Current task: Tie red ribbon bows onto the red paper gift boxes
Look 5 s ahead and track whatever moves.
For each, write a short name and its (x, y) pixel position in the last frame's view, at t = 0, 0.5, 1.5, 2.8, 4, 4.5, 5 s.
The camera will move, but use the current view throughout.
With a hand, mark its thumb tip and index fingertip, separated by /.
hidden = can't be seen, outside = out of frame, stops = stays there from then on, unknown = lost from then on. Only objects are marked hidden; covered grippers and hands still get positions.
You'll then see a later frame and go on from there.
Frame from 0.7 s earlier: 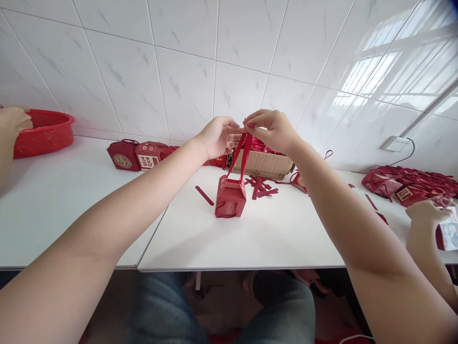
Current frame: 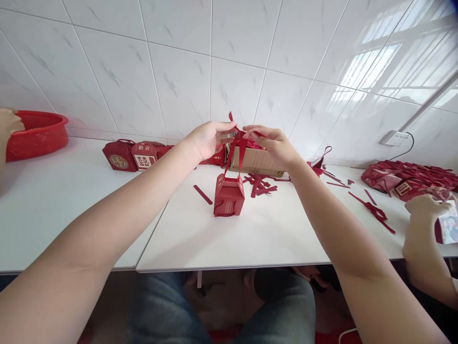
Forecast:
red satin ribbon: (237, 148) (231, 179) (231, 187) (232, 189) (234, 188) stops
left hand: (238, 124)/(235, 128) (179, 154)/(174, 160) (201, 178)/(197, 169) (223, 184)/(215, 191) (222, 183)/(214, 193) (223, 185)/(213, 195) (222, 188)/(213, 198)
right hand: (252, 136)/(244, 139) (286, 183)/(282, 188) (275, 180)/(275, 170) (240, 189)/(239, 182) (246, 183)/(255, 197) (250, 194)/(251, 197) (252, 199)/(251, 201)

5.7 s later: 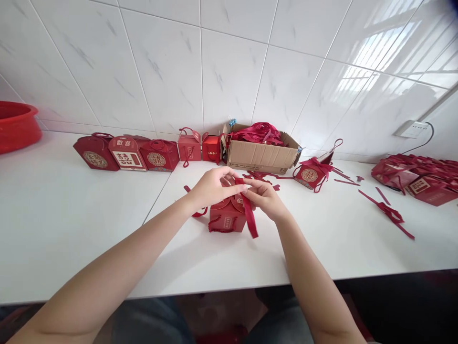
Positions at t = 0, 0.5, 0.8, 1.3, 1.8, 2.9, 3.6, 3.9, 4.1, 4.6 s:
red satin ribbon: (240, 195) (240, 195) (237, 191) (233, 192) (232, 190) (234, 190) (234, 191) (233, 191) (232, 191) (227, 196)
left hand: (246, 186)/(239, 183) (244, 178)/(240, 182) (225, 192)/(215, 189) (245, 184)/(233, 191) (236, 175)/(227, 183) (242, 182)/(233, 178) (233, 193)/(227, 192) (232, 199)/(224, 197) stops
right hand: (242, 190)/(235, 184) (238, 190)/(235, 192) (238, 189)/(236, 194) (234, 194)/(230, 199) (231, 191)/(232, 202) (229, 194)/(234, 206) (230, 194)/(234, 203) (229, 194)/(243, 187) (229, 193)/(245, 186) (228, 194)/(228, 195)

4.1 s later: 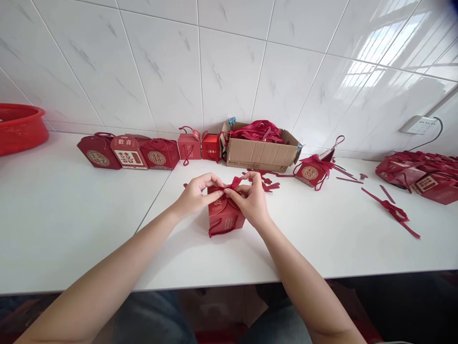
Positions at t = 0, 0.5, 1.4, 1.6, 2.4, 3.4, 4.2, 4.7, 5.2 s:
red satin ribbon: (228, 188) (224, 193) (225, 190) (225, 193) (234, 194) (232, 199) stops
left hand: (225, 193)/(221, 190) (227, 194)/(222, 191) (223, 192)/(219, 191) (224, 199)/(224, 198) (231, 193)/(234, 195) (224, 196)/(225, 196) (226, 195)/(231, 197) stops
right hand: (225, 190)/(242, 183) (225, 191)/(224, 192) (225, 191)/(221, 198) (224, 194)/(220, 198) (241, 191)/(238, 185) (245, 192)/(240, 194) (244, 194)/(242, 196) (246, 191)/(243, 194) (247, 191)/(246, 196)

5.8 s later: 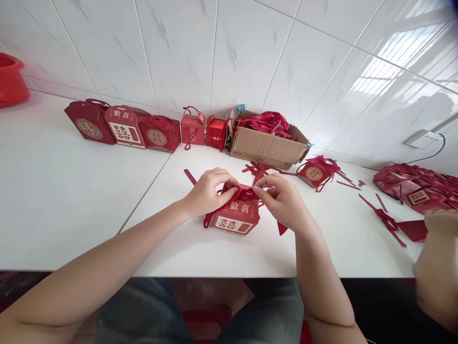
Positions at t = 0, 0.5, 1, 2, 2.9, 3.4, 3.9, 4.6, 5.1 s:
left hand: (237, 188)/(240, 190) (235, 188)/(238, 191) (235, 188)/(237, 188) (230, 185)/(231, 186) (237, 187)/(228, 190) (233, 185)/(227, 187) (237, 189)/(230, 194) (239, 180)/(238, 188) (240, 191)/(234, 194)
right hand: (253, 187)/(255, 195) (255, 193)/(255, 197) (258, 198)/(236, 192) (258, 203)/(237, 210) (258, 197)/(240, 195) (259, 201)/(237, 197) (256, 199)/(242, 188) (255, 196)/(250, 188) (257, 200)/(248, 191)

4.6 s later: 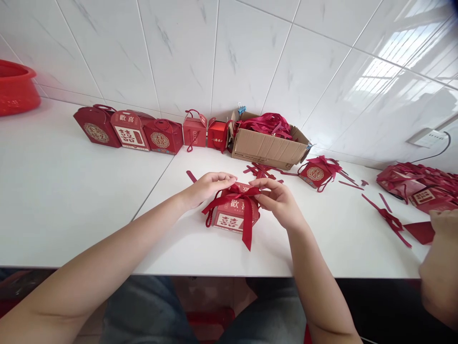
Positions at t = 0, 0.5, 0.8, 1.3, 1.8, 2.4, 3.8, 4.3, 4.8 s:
left hand: (239, 179)/(238, 188) (240, 190)/(235, 194) (238, 183)/(228, 192) (238, 183)/(228, 192) (236, 182)/(226, 191) (233, 170)/(233, 188) (236, 181)/(225, 192) (236, 184)/(225, 193) (234, 182)/(236, 180)
right hand: (255, 195)/(250, 187) (257, 200)/(248, 190) (255, 198)/(248, 192) (255, 199)/(240, 198) (254, 203)/(237, 200) (253, 193)/(245, 189) (240, 196)/(237, 199) (243, 198)/(239, 200) (258, 180)/(254, 182)

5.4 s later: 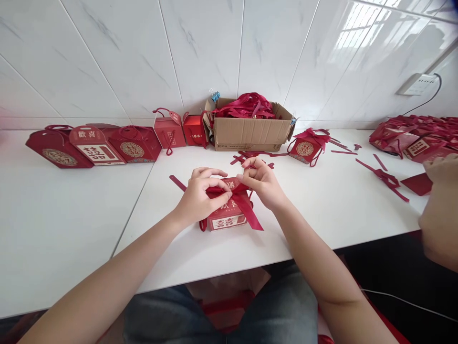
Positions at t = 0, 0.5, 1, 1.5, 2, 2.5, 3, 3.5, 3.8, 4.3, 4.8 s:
red satin ribbon: (233, 193) (232, 194) (225, 193) (222, 194) (223, 193) (223, 192) stops
left hand: (231, 192)/(230, 196) (232, 194)/(230, 196) (209, 186)/(211, 178) (213, 216)/(205, 228) (222, 230)/(213, 245) (223, 226)/(218, 239) (198, 229)/(194, 232) (215, 192)/(214, 184) (216, 190)/(214, 185) (212, 170)/(208, 190) (208, 177)/(211, 189)
right hand: (238, 174)/(246, 168) (240, 177)/(252, 172) (240, 172)/(244, 177) (226, 197)/(224, 194) (225, 193)/(225, 194) (224, 191)/(226, 193) (260, 180)/(248, 156) (242, 181)/(243, 181) (242, 175)/(243, 177) (246, 161)/(246, 184) (244, 163)/(251, 186)

